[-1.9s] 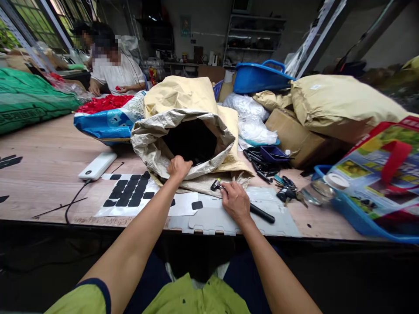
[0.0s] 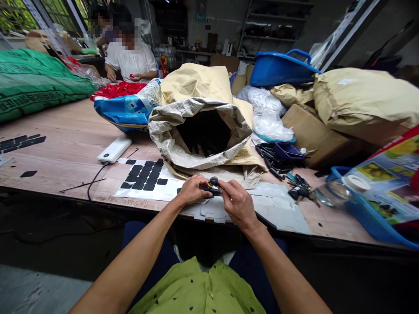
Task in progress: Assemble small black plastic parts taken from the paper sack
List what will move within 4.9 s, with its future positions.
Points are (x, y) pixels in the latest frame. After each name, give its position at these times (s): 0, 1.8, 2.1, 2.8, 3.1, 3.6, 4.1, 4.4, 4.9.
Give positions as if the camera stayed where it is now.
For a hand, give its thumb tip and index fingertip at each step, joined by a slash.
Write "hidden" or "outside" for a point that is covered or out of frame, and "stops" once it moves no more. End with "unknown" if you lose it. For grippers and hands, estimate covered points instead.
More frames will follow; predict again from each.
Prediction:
small hammer with black handle: (214, 181) (228, 179) (228, 179) (229, 179) (229, 179) (229, 180) (225, 177) (215, 185) (227, 180)
slim black plastic part: hidden hidden hidden hidden (211, 153) (213, 188) (211, 187) (207, 186) (211, 186)
left hand: (211, 194)/(211, 189) (218, 251)/(219, 246) unknown
right hand: (222, 189)/(216, 181) (236, 184)/(233, 179) (236, 184)/(234, 179) (236, 184)/(234, 180) (236, 184)/(234, 180) (235, 184)/(234, 180) (233, 183)/(228, 177) (224, 189)/(219, 182) (233, 187)/(229, 181)

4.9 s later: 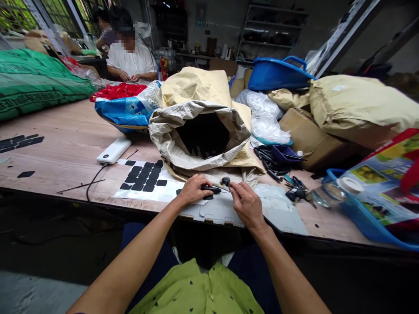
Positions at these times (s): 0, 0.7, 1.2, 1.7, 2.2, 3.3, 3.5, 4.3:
slim black plastic part: (210, 188) (209, 190) (229, 266) hidden hidden hidden hidden hidden
left hand: (212, 192)/(211, 188) (208, 192)/(209, 187) (225, 264)/(227, 256) (218, 258)/(219, 247) (212, 148)/(211, 151) (210, 193)/(209, 187) stops

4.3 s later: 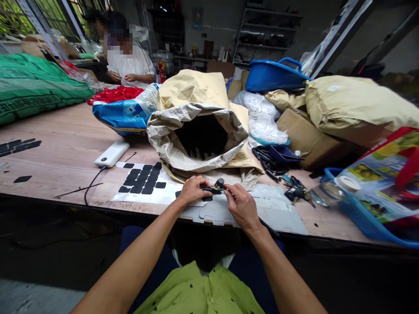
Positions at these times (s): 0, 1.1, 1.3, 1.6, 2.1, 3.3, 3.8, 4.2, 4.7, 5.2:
small hammer with black handle: (220, 183) (228, 178) (229, 178) (229, 177) (229, 178) (229, 178) (231, 174) (216, 180) (219, 181) (227, 177)
slim black plastic part: (210, 189) (212, 189) (212, 189) (231, 250) hidden hidden hidden hidden hidden hidden
left hand: (211, 193)/(210, 187) (210, 192)/(211, 188) (210, 191)/(211, 187) (224, 244)/(227, 241) (213, 252)/(214, 243) (212, 188)/(211, 184) (210, 193)/(211, 188) stops
right hand: (228, 189)/(224, 183) (236, 183)/(234, 179) (236, 183)/(234, 179) (236, 184)/(234, 179) (236, 184)/(234, 180) (236, 184)/(235, 180) (237, 181)/(232, 176) (222, 189)/(217, 183) (227, 188)/(222, 182) (234, 183)/(231, 179)

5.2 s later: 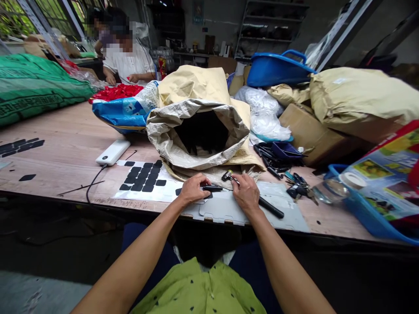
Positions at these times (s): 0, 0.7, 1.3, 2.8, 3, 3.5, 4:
small hammer with black handle: (227, 175) (226, 175) (227, 177) (227, 176) (227, 176) (216, 180) (222, 180)
slim black plastic part: (211, 188) (226, 230) hidden hidden hidden hidden hidden
left hand: (207, 192)/(210, 186) (218, 228)/(221, 226) unknown
right hand: (234, 181)/(231, 176) (233, 182)/(232, 177) (234, 182)/(232, 177) (233, 182)/(233, 178) (234, 181)/(232, 178) (225, 186)/(220, 180) (226, 190)/(221, 182)

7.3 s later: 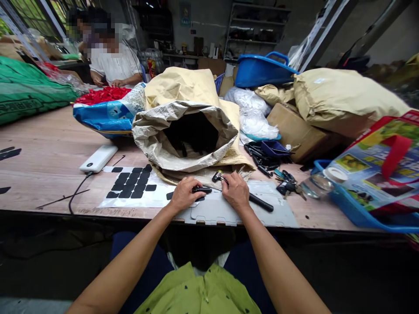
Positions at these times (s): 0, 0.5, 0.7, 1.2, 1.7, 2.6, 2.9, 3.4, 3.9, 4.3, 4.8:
small hammer with black handle: (217, 176) (213, 177) (205, 179) (207, 186) (217, 178) (217, 178) (217, 178) (217, 178) (217, 178) (217, 178) (216, 174)
slim black plastic part: (202, 189) (200, 189) (200, 188) (198, 189) (200, 190) (212, 253) hidden hidden hidden hidden hidden
left hand: (205, 193)/(203, 189) (203, 193)/(201, 188) (203, 193)/(202, 189) (202, 192)/(202, 189) (200, 193)/(201, 188) (207, 249)/(211, 244) (208, 242)/(208, 238) (208, 184)/(209, 187) unknown
right hand: (224, 181)/(223, 178) (219, 182)/(215, 175) (211, 188)/(206, 181) (215, 189)/(211, 183) (224, 181)/(221, 177) (223, 182)/(222, 178) (223, 182)/(222, 179) (223, 182)/(222, 179) (223, 182)/(222, 179) (223, 182)/(222, 179) (221, 180)/(218, 174)

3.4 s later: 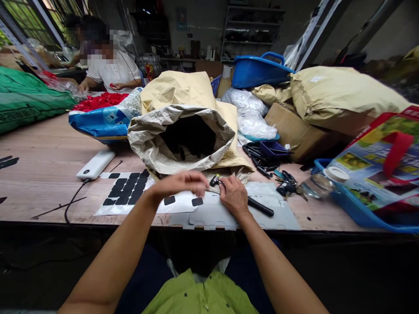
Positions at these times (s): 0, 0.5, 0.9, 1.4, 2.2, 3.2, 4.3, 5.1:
small hammer with black handle: (215, 181) (215, 181) (215, 181) (213, 177) (203, 188) (216, 180) stops
right hand: (221, 185)/(220, 181) (222, 185)/(221, 181) (221, 185)/(220, 181) (219, 183)/(215, 177) (212, 191)/(208, 186) (222, 184)/(221, 180) stops

